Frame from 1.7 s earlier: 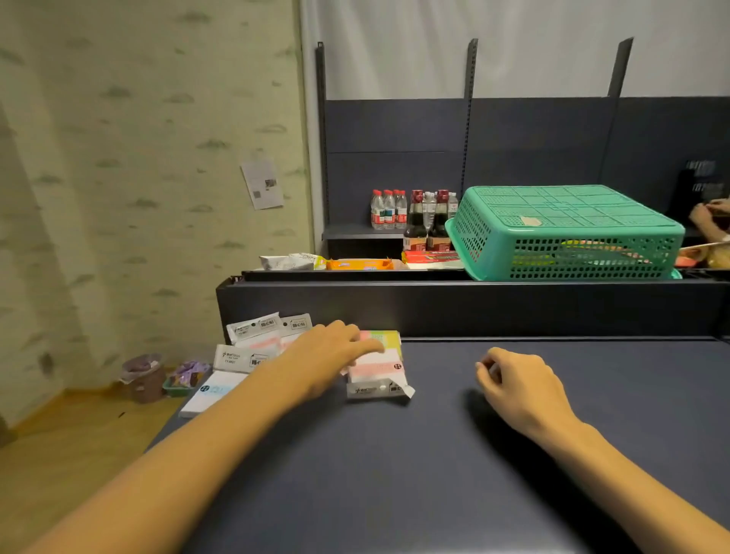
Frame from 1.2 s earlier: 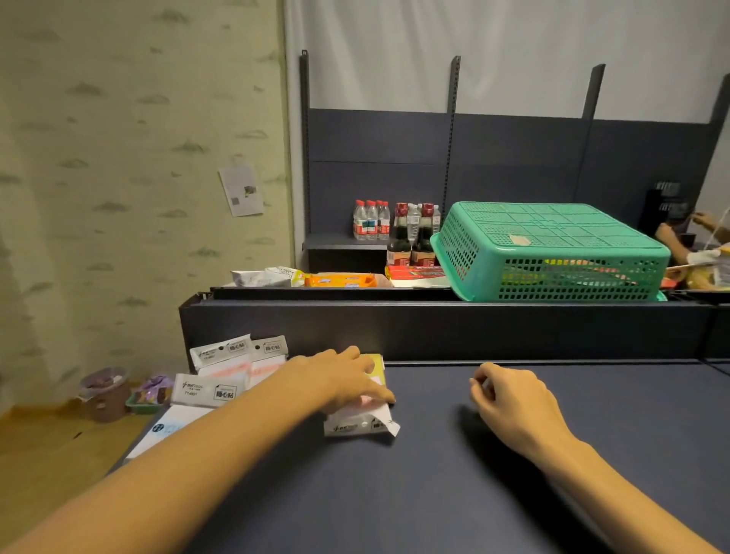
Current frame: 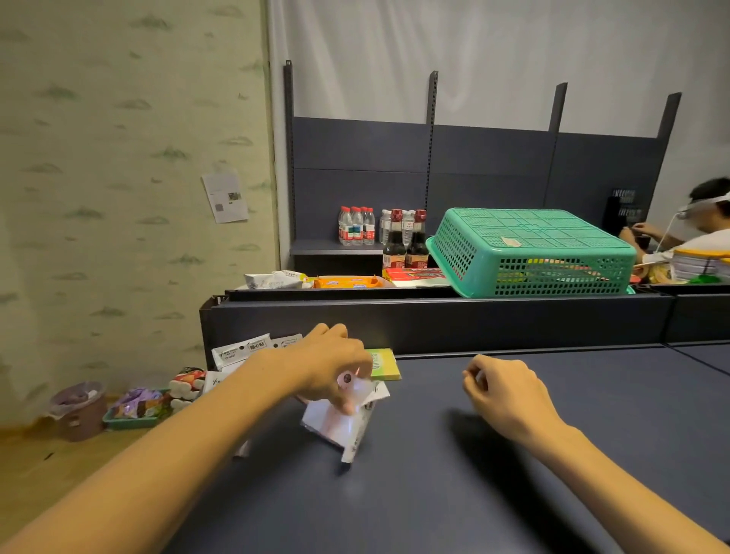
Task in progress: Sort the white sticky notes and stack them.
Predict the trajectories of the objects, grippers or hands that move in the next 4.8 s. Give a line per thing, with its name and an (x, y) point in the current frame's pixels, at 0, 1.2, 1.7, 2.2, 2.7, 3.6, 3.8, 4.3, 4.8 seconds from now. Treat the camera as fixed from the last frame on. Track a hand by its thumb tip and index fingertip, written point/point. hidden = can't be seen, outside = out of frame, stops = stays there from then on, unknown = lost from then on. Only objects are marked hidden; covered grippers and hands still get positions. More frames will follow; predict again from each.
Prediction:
white sticky note pack with pink band: (342, 416) (159, 390) (177, 370) (176, 361) (193, 348) (471, 403) (588, 434) outside outside
white sticky note pack with pink band: (242, 353) (242, 353) (242, 353) (246, 356) (267, 334) (589, 418) outside outside outside
left hand: (359, 406)/(370, 377) (115, 373)/(118, 388) (143, 348)/(148, 366) (146, 338)/(151, 353) (163, 325)/(169, 340) (441, 380)/(430, 391) (555, 412)/(541, 421) outside outside
right hand: (467, 370)/(470, 378) (317, 379)/(317, 386) (266, 349)/(280, 357) (236, 371)/(274, 348) (266, 337)/(293, 330) (601, 403)/(610, 415) outside outside outside

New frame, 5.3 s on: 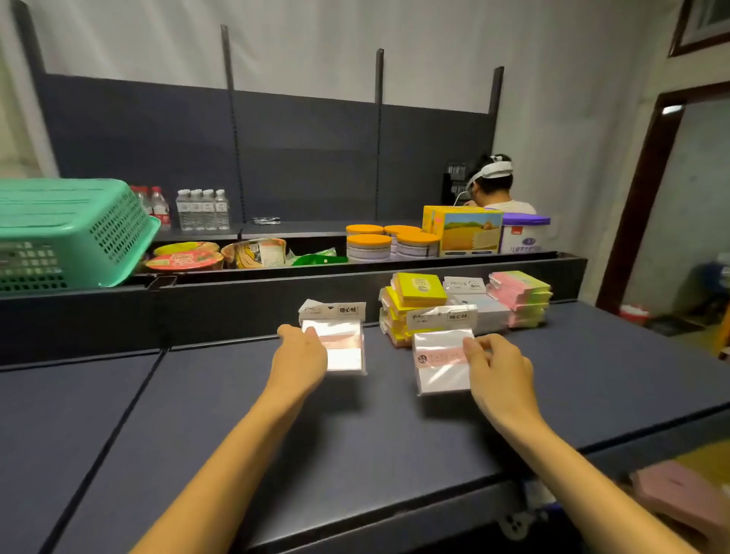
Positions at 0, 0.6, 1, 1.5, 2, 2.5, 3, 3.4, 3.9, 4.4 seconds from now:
white sticky note pack with pink band: (335, 338) (404, 287) (436, 264) (453, 261) (477, 273) (485, 289) (486, 283) (486, 283) hidden hidden
white sticky note pack with pink band: (444, 351) (471, 298) (496, 273) (481, 288) (490, 297) hidden hidden hidden hidden hidden
left hand: (306, 326)/(302, 333) (379, 273)/(373, 279) (415, 250)/(407, 256) (434, 248)/(426, 255) (464, 261)/(446, 265) (472, 273)/(455, 273) (482, 309)/(470, 312) (405, 370)/(385, 380) outside outside
right hand: (471, 334)/(465, 345) (487, 287)/(483, 296) (506, 263)/(508, 277) (487, 282)/(488, 273) (521, 258)/(523, 266) (542, 263)/(543, 269) (504, 300)/(515, 301) (425, 336)/(428, 342) (64, 473)/(85, 468) outside

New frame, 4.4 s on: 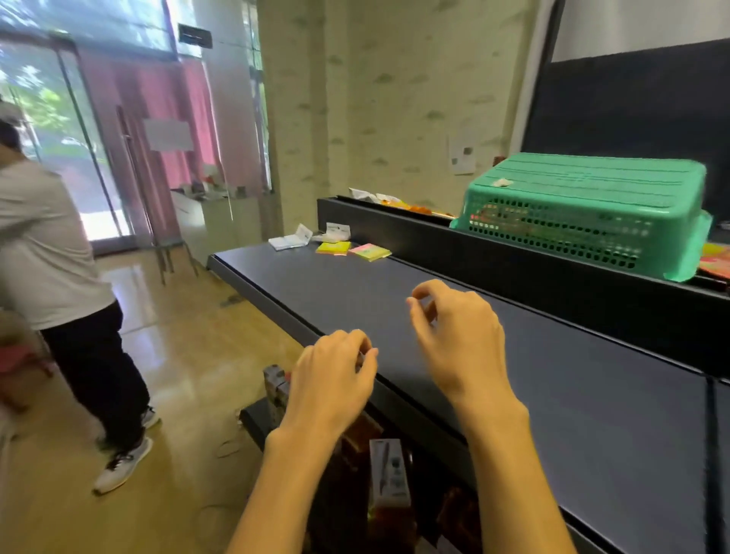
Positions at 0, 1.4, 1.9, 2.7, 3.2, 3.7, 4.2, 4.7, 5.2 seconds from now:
white sticky note pack with blue band: (291, 239) (291, 239) (289, 238) (287, 206) (283, 200) (296, 209) (312, 249) (400, 298) (693, 387)
white sticky note pack with pink band: (334, 233) (334, 233) (334, 233) (331, 237) (328, 233) (329, 236) (348, 278) (452, 350) outside
left hand: (377, 342)/(370, 351) (271, 230)/(272, 230) (286, 237)/(287, 229) (283, 196)/(281, 202) (278, 192)/(277, 198) (288, 198)/(287, 207) (297, 235)/(302, 241) (379, 277)/(379, 287) (650, 352)/(641, 361)
right hand: (411, 297)/(413, 296) (299, 219)/(306, 221) (324, 217)/(330, 222) (318, 228)/(337, 229) (318, 223)/(332, 219) (323, 218)/(328, 231) (339, 258)/(348, 276) (455, 335)/(463, 355) outside

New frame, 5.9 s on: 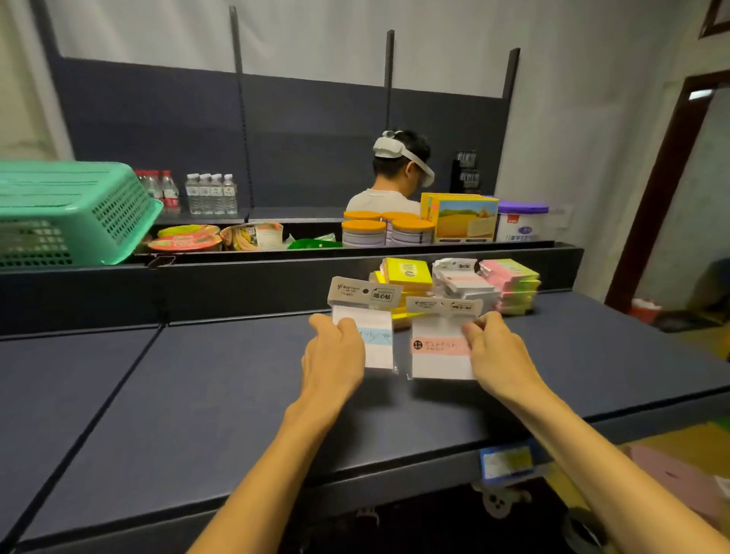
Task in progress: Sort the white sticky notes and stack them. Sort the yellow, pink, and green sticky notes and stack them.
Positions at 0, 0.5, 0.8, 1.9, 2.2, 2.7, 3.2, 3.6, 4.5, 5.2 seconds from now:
white sticky note pack with blue band: (365, 326) (429, 266) (426, 253) (459, 259) (469, 266) stops
white sticky note pack with pink band: (444, 339) (506, 269) (477, 259) hidden hidden hidden hidden hidden hidden hidden
left hand: (341, 314)/(338, 321) (417, 258)/(412, 264) (419, 243)/(412, 249) (455, 253)/(437, 256) (465, 251)/(453, 247) (510, 319)/(499, 327) (431, 383)/(421, 383) outside/(116, 553) unknown
right hand: (466, 320)/(469, 332) (523, 256)/(525, 263) (486, 249)/(486, 252) (529, 252)/(529, 256) (531, 265)/(534, 264) (540, 285)/(536, 287) (452, 356)/(450, 350) (195, 493)/(196, 474) unknown

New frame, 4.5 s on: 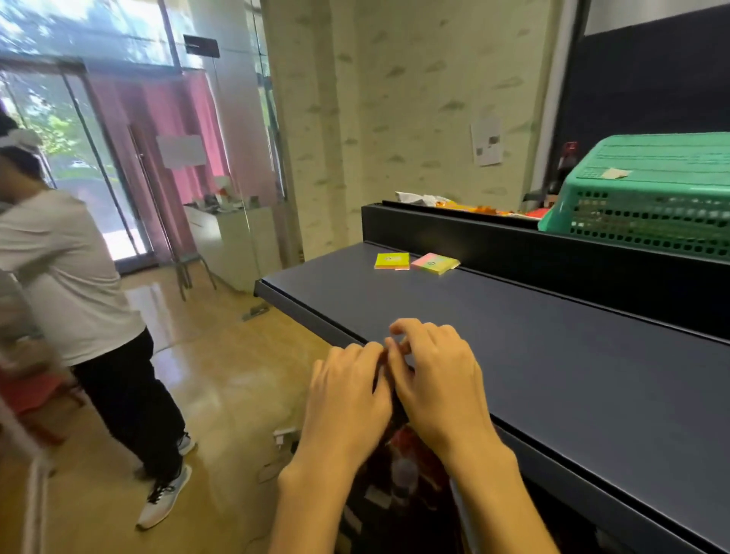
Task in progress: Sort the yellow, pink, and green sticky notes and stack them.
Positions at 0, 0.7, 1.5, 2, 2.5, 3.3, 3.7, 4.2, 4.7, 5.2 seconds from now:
yellow sticky note pad: (392, 262) (392, 262) (392, 262) (393, 261) (398, 263) (358, 254) (398, 287) (601, 378) outside hidden
pink and green sticky note pad: (436, 263) (436, 263) (435, 265) (433, 264) (435, 254) (402, 264) (468, 311) outside hidden hidden
left hand: (387, 356)/(390, 368) (348, 274)/(353, 277) (376, 242)/(379, 245) (393, 242)/(395, 244) (400, 252)/(399, 248) (354, 235)/(357, 239) (388, 263)/(392, 270) (581, 334)/(579, 346) outside unknown
right hand: (389, 344)/(392, 337) (373, 270)/(382, 272) (429, 249)/(458, 261) (423, 253)/(450, 255) (425, 255)/(444, 233) (404, 246)/(421, 262) (485, 290)/(494, 305) outside unknown

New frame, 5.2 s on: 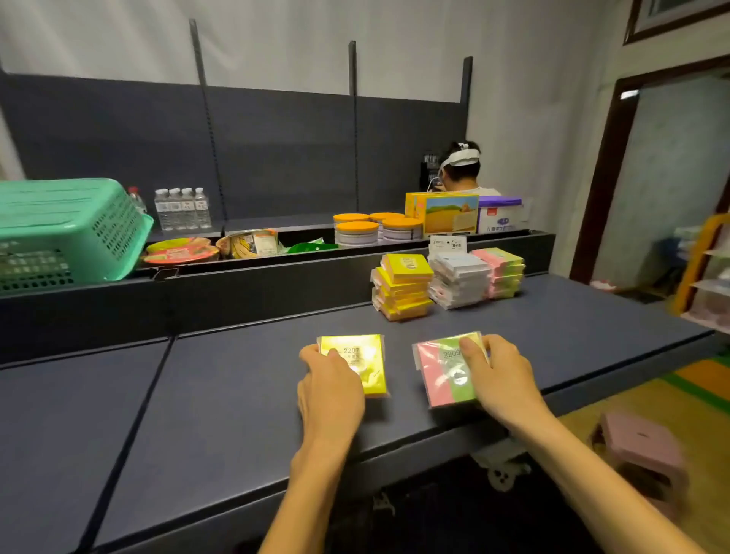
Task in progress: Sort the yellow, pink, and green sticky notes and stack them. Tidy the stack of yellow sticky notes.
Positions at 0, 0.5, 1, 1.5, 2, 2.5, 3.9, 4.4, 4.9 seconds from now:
yellow sticky note pad: (352, 366) (453, 328) (455, 284) (475, 272) (456, 269) (423, 260) (416, 258) (404, 261) (423, 266)
pink and green sticky note pad: (451, 370) (517, 324) (505, 281) (525, 233) (506, 251) stops
left hand: (328, 349)/(325, 350) (437, 309)/(431, 311) (444, 269)/(439, 272) (469, 257)/(458, 261) (453, 255)/(439, 259) (421, 242)/(404, 248) (370, 270)/(371, 282) (400, 250)/(379, 285) (422, 267)/(389, 272)
right hand: (466, 335)/(466, 355) (525, 296)/(522, 313) (507, 258)/(500, 262) (522, 218)/(519, 227) (500, 235)/(508, 234) (486, 222)/(490, 230) (427, 242)/(438, 251) (394, 259)/(402, 273) (420, 267)/(413, 263)

